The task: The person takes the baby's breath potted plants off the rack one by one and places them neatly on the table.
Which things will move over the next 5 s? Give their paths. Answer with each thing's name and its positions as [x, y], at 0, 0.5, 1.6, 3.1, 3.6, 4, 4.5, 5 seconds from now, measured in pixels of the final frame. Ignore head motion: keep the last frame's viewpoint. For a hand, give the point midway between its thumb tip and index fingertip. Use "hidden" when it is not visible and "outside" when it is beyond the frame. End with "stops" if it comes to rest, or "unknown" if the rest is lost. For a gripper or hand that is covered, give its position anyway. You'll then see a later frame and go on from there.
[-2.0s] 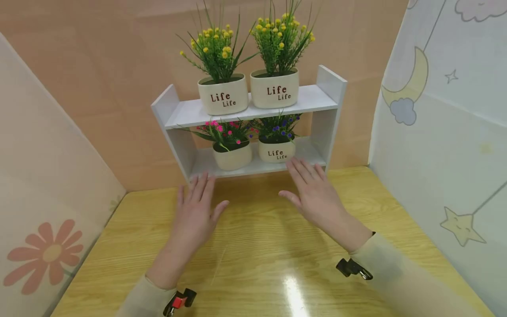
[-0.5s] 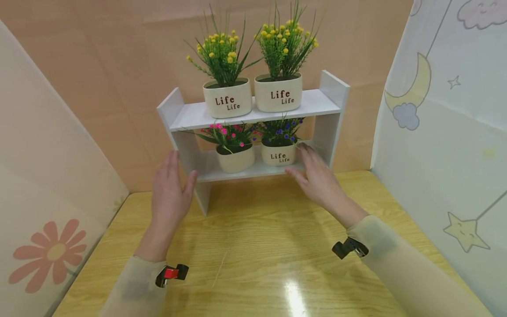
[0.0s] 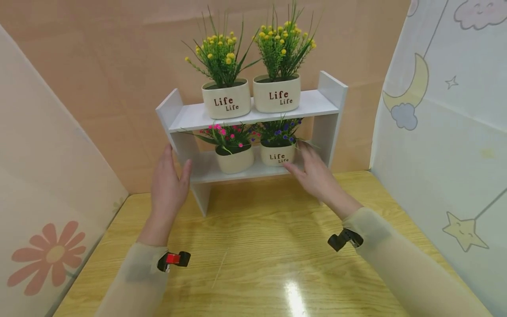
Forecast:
cream pot with purple flowers: [278, 147] [278, 147] [278, 147] [280, 154] [283, 165] [288, 176] [300, 193] [308, 204]
right hand: [296, 149] [295, 143] [287, 137] [289, 149] [291, 159] [294, 175] [306, 193] [317, 208]

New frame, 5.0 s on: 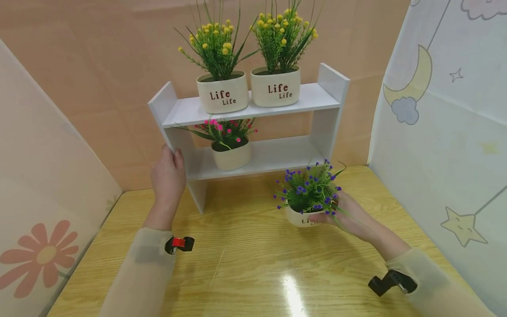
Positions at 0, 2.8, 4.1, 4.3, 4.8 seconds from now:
cream pot with purple flowers: [308, 202] [322, 216] stops
right hand: [316, 205] [329, 221] [334, 217] [343, 212] [352, 208]

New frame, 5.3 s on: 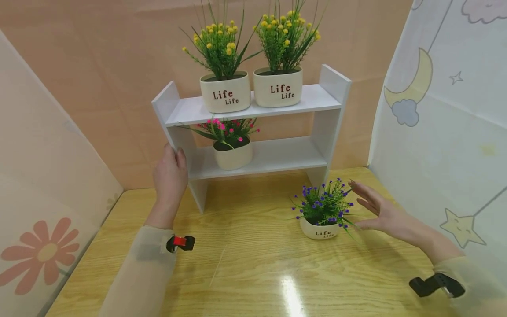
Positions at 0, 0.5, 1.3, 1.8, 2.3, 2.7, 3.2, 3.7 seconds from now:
right hand: [359, 203] [369, 171] [326, 96] [306, 67] [294, 64] [291, 67] [287, 71] [290, 72]

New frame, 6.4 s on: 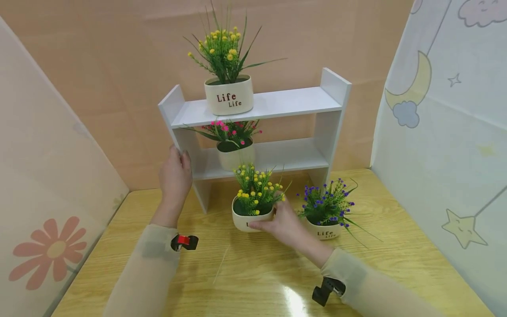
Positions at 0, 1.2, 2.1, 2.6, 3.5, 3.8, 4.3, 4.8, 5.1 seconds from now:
cream pot with yellow flowers: [254, 204] [267, 219] stops
left hand: [183, 150] [183, 149] [184, 150] [184, 151] [184, 151] [184, 146] [190, 158] [218, 154] [224, 146]
right hand: [258, 213] [272, 242] [273, 241] [278, 207] [287, 151] [303, 122] [353, 81] [368, 65] [364, 64]

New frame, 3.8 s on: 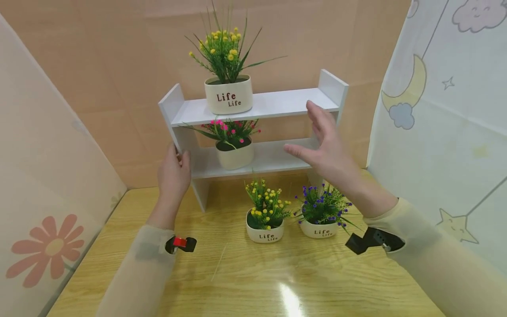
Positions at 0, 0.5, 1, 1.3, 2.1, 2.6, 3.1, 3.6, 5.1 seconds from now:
cream pot with pink flowers: [234, 146] [234, 146] [234, 146] [234, 146] [235, 146] [235, 146] [235, 146] [234, 146] [227, 157]
left hand: [183, 145] [190, 156] [217, 153] [223, 145] [226, 144] [227, 143] [229, 143] [229, 144] [222, 159]
right hand: [301, 122] [350, 83] [365, 67] [361, 67] [326, 103] [328, 109] [331, 114] [336, 112] [345, 96]

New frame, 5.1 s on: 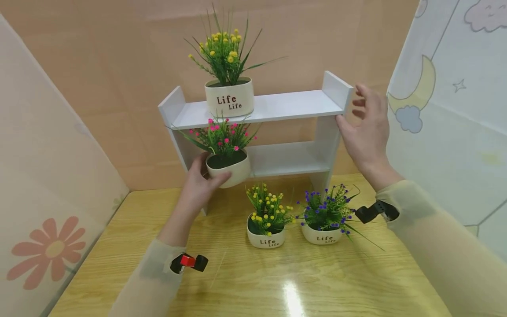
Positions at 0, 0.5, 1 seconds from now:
right hand: [349, 99] [320, 115] [317, 117]

